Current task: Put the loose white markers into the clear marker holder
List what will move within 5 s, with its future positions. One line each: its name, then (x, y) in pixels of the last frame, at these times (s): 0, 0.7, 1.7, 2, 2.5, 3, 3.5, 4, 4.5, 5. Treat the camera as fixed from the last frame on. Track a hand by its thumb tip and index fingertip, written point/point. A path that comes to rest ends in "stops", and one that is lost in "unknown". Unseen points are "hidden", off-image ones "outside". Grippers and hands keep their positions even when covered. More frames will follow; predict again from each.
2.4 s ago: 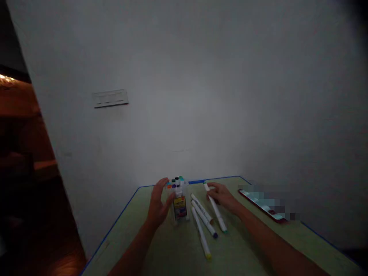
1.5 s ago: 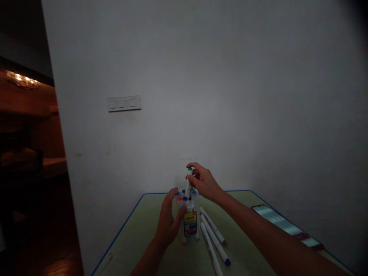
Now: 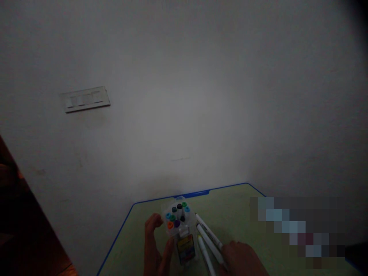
white marker with brown cap: (212, 235) (217, 238) (219, 239) (220, 243) (218, 253) (225, 264) (232, 270) (231, 275) outside (226, 232)
white marker with purple cap: (212, 248) (212, 248) (212, 248) (212, 248) (216, 262) (215, 263) (216, 270) stops
left hand: (168, 236)/(159, 217) (175, 238)/(166, 218) (178, 234)/(163, 214) stops
right hand: (227, 265)/(225, 264) (226, 266)/(228, 271) (220, 248)/(227, 251) (235, 258)/(232, 256) (228, 262)/(218, 248) (222, 270)/(225, 274) (222, 254)/(220, 246) (221, 253)/(219, 250) (222, 258)/(225, 261) (223, 226)/(224, 231)

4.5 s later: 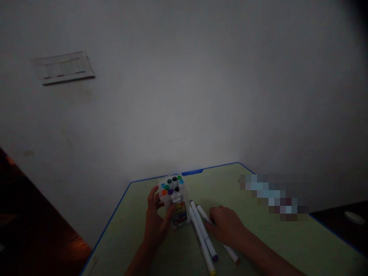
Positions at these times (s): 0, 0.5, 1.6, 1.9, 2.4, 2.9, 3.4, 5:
white marker with brown cap: (217, 234) (215, 200) (188, 158) (208, 183) (219, 230) (224, 226) stops
white marker with purple cap: (204, 231) (204, 231) (204, 231) (204, 231) (204, 231) (208, 230) (210, 231) (189, 190)
white marker with yellow cap: (202, 241) (202, 241) (202, 241) (202, 241) (202, 241) (202, 241) (202, 241) (196, 226)
right hand: (210, 221)/(213, 223) (212, 196)/(213, 200) (188, 154)/(189, 129) (200, 168)/(197, 149) (206, 205)/(203, 198) (204, 217)/(201, 215) (206, 219)/(200, 206) (194, 218)/(195, 216)

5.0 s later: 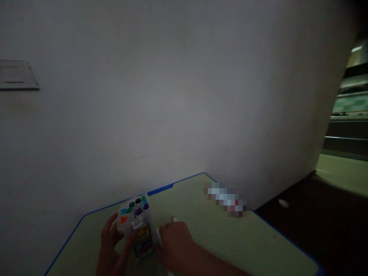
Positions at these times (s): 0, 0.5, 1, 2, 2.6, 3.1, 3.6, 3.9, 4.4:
white marker with yellow cap: (164, 253) (172, 251) (179, 250) (178, 210) (131, 210) (137, 222) (133, 213) stops

